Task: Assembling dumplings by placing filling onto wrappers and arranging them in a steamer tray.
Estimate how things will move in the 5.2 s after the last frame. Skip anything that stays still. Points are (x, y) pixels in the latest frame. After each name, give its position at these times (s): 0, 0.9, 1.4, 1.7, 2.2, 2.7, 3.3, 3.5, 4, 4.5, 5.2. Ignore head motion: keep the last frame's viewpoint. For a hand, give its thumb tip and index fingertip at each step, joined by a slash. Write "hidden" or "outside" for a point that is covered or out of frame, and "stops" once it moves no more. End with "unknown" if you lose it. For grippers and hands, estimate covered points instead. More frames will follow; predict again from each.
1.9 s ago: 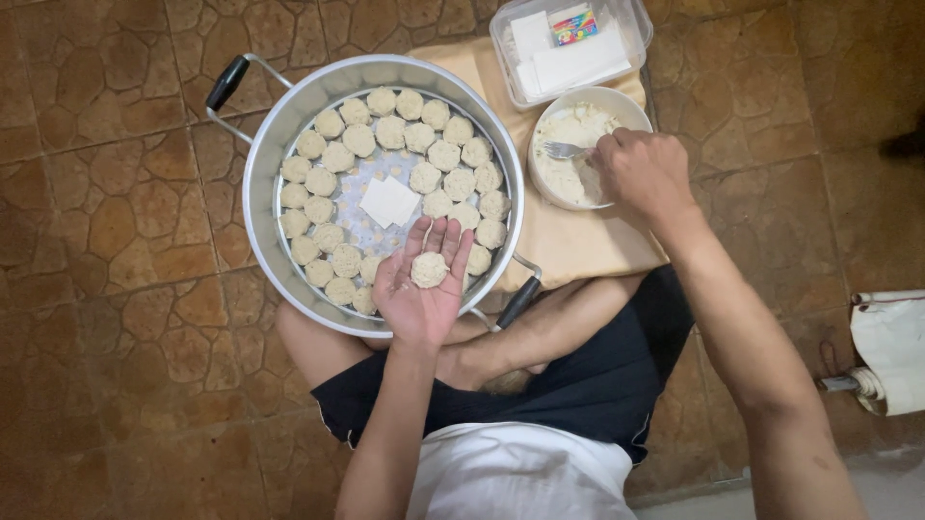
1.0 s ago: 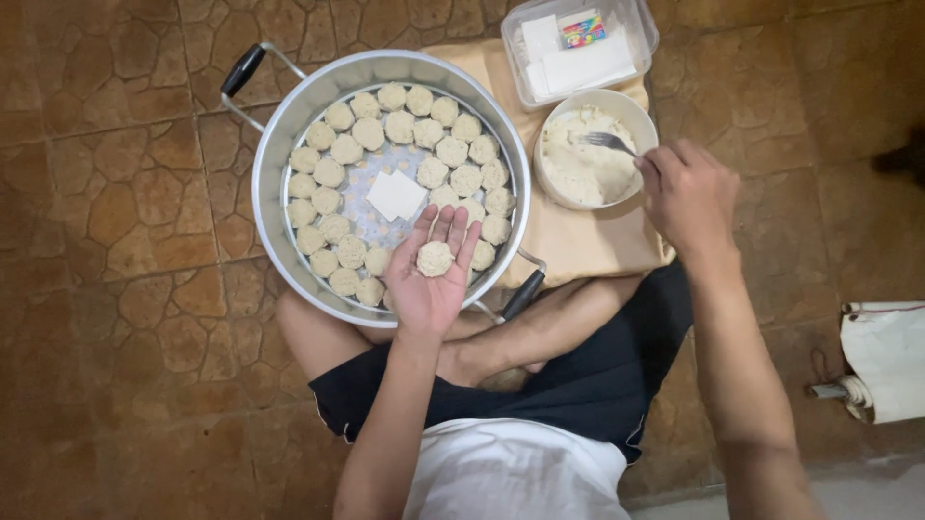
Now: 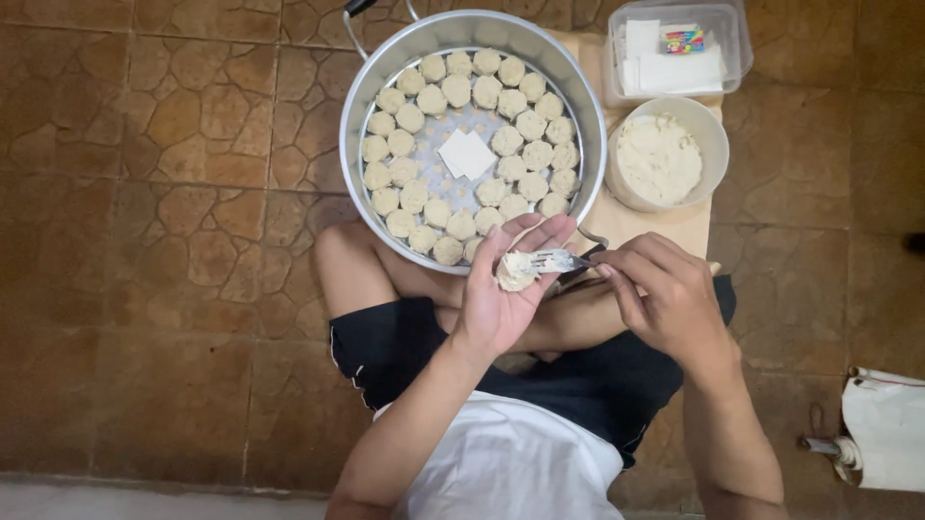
metal fork: (585, 261) (592, 280) (593, 291) (591, 303) (607, 306) (606, 309) (609, 317) (616, 327) (624, 329) (617, 340) (619, 350)
round filled dumpling: (515, 272) (501, 281) (502, 287) (497, 281) (515, 294) (517, 295) (519, 296) (517, 293) (522, 294) (521, 292) (517, 298)
left hand: (498, 230)/(536, 214) (486, 243)/(512, 220) (505, 256)/(507, 226) (471, 241)/(499, 223) (516, 265)/(525, 232) (478, 258)/(544, 235) (506, 260)/(533, 243) (491, 255)/(529, 241) (508, 261)/(532, 234) (503, 244)/(533, 241) (509, 252)/(526, 239)
right hand: (600, 261)/(592, 263) (605, 284)/(596, 279) (607, 294)/(598, 289) (603, 304)/(592, 296) (617, 304)/(603, 301) (627, 322)/(618, 310) (635, 333)/(628, 328) (643, 335)/(638, 333) (654, 330)/(649, 327) (649, 337)/(637, 337) (651, 354)/(638, 349)

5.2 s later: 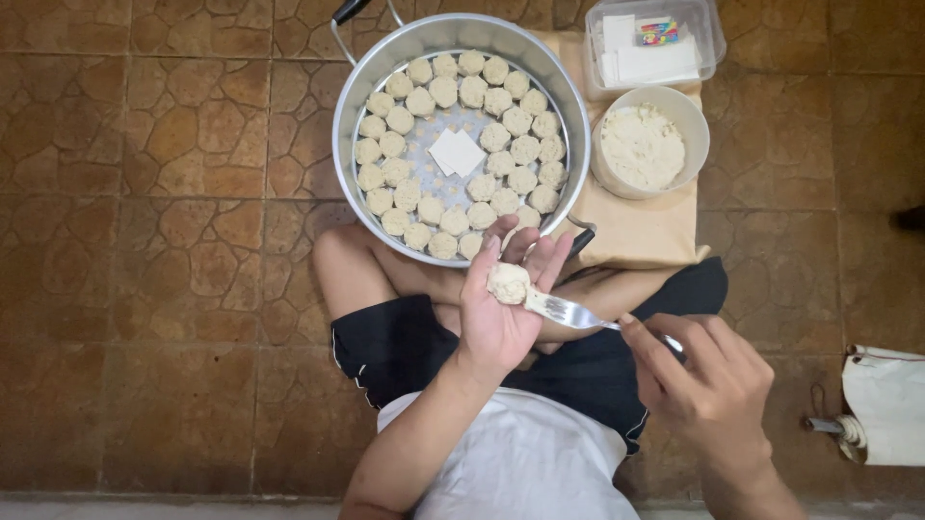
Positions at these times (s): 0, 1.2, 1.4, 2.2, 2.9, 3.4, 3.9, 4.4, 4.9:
metal fork: (607, 325) (633, 308) (614, 312) (641, 309) (622, 315) (620, 314) (620, 317) (628, 309) (633, 313)
round filled dumpling: (507, 283) (524, 289) (525, 291) (526, 293) (521, 295) (520, 294) (521, 296) (519, 299) (507, 296)
left hand: (496, 239)/(513, 225) (514, 245)/(542, 239) (517, 246)/(544, 239) (520, 250)/(547, 242) (519, 253)/(540, 243) (518, 254)/(541, 243) (518, 255)/(540, 242) (520, 258)/(540, 245) (502, 254)/(521, 238)
right hand: (637, 327)/(625, 323) (688, 330)/(647, 301) (661, 320)/(625, 303) (669, 329)/(654, 299) (676, 323)/(631, 308) (666, 312)/(627, 308) (670, 321)/(630, 311) (679, 313)/(636, 304) (661, 322)/(646, 306)

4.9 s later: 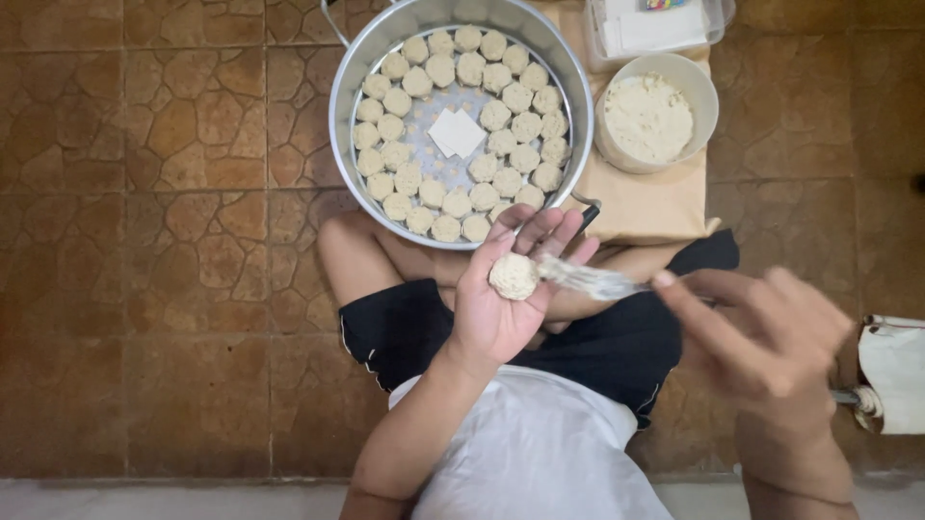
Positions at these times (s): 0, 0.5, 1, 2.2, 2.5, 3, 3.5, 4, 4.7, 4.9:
metal fork: (643, 287) (648, 286) (626, 293) (602, 289) (619, 290) (619, 289) (607, 287) (612, 285) (623, 292) (615, 289)
left hand: (507, 233)/(526, 216) (495, 223)/(514, 203) (485, 220)/(520, 203) (488, 219)/(519, 203) (488, 220)/(520, 204) (493, 227)/(506, 193) (495, 232)/(502, 199) (488, 226)/(505, 194) (502, 249)/(510, 203) (500, 242)/(516, 203)
right hand: (673, 296)/(657, 280) (688, 294)/(658, 279) (665, 294)/(637, 286) (643, 297)/(612, 285) (675, 292)/(631, 284) (673, 289)/(629, 284) (652, 284)/(620, 282) (668, 284)/(621, 276) (674, 303)/(634, 283) (670, 304)/(630, 281)

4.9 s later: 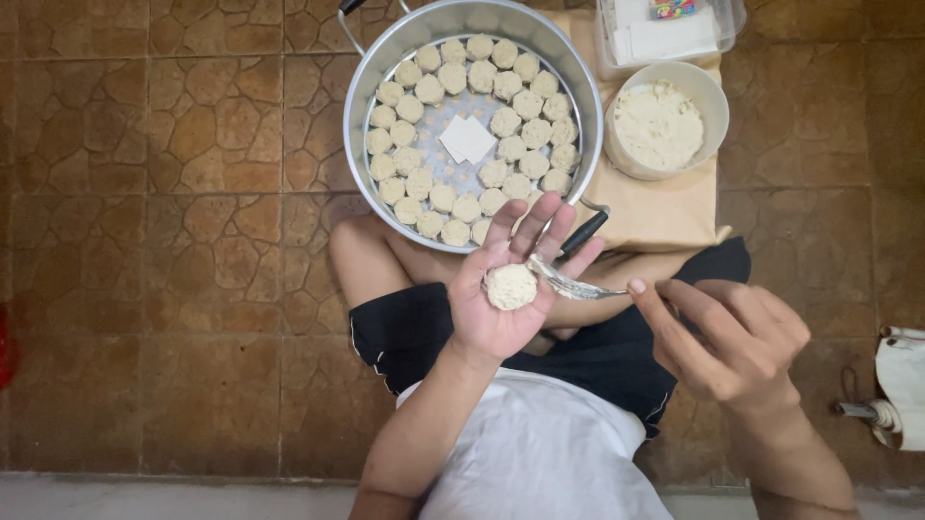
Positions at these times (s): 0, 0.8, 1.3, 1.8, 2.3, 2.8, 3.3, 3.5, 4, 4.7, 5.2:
metal fork: (619, 293) (648, 279) (638, 290) (634, 292) (628, 297) (656, 286) (642, 301) (621, 301) (639, 293) (626, 287) (687, 228)
round filled dumpling: (510, 286) (515, 282) (527, 283) (529, 280) (532, 278) (520, 285) (521, 283) (524, 283) (519, 285) (518, 285) (516, 271)
left hand: (506, 246)/(522, 207) (512, 231)/(531, 201) (533, 236)/(543, 207) (535, 235)/(546, 207) (536, 234)/(548, 206) (526, 239)/(538, 208) (525, 237)/(535, 206) (525, 238)/(536, 209) (522, 238)/(531, 209) (516, 239)/(527, 207) (483, 214)/(522, 198)
right hand: (673, 309)/(634, 285) (702, 271)/(660, 274) (686, 289)/(649, 284) (677, 302)/(643, 284) (666, 304)/(638, 291) (683, 305)/(669, 281) (675, 305)/(651, 293) (666, 306)/(629, 294) (687, 299)/(649, 284) (678, 288)/(638, 277) (732, 231)/(702, 226)

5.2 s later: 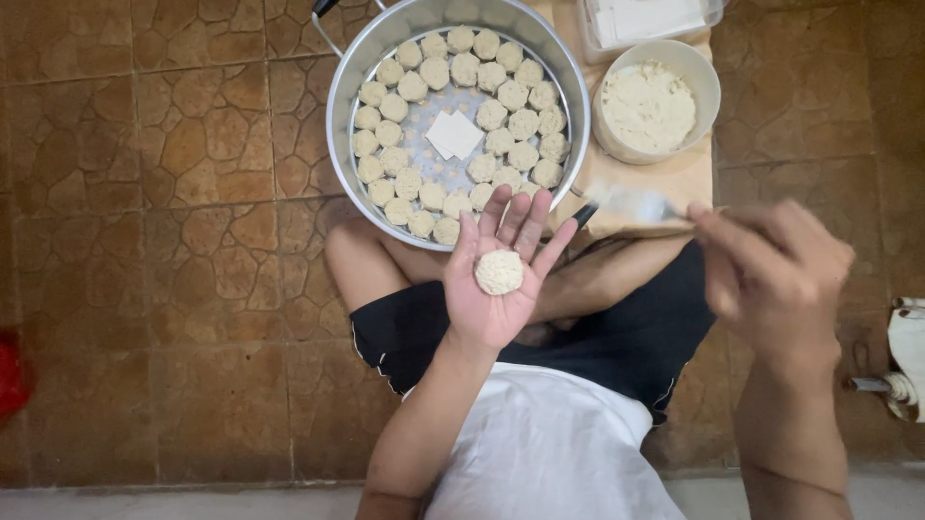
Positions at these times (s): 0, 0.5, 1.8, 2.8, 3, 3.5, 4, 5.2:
metal fork: (676, 214) (705, 127) (689, 131) (689, 131) (689, 131) (689, 131) (689, 131) (708, 113)
round filled dumpling: (499, 272) (492, 259) (501, 206) (459, 176) stops
square white dumpling wrapper: (458, 134) (458, 134) (458, 134) (458, 134) (458, 134) (461, 137) (460, 136) (534, 177)
left hand: (466, 213)/(504, 195) (463, 211)/(501, 184) (408, 184)/(450, 144) (366, 177)/(379, 165) (368, 178)/(381, 165) (371, 181)/(383, 169) (368, 181)/(379, 168) (546, 161)/(559, 130)
right hand: (721, 215)/(690, 212) (728, 164)/(706, 130) (487, 222)/(472, 184) (464, 182)/(447, 177) (454, 160)/(436, 166) (453, 130)/(446, 135) (460, 152)/(460, 122) (716, 137)/(724, 108)

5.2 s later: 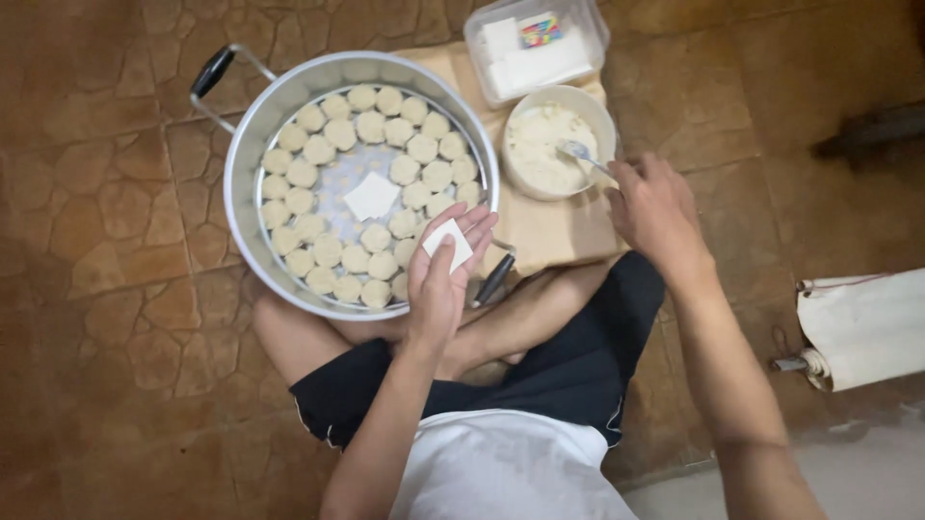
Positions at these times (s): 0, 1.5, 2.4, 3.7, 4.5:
metal fork: (600, 168) (586, 128) (565, 139) (603, 115) (570, 123)
square white dumpling wrapper: (448, 246) (544, 243) stops
left hand: (452, 239)/(462, 205) (544, 235)/(555, 207) (542, 232)/(552, 210) stops
right hand: (609, 192)/(611, 166) (607, 120)/(610, 121) (578, 131)/(594, 132) (633, 115)/(631, 117) (578, 106)/(586, 112)

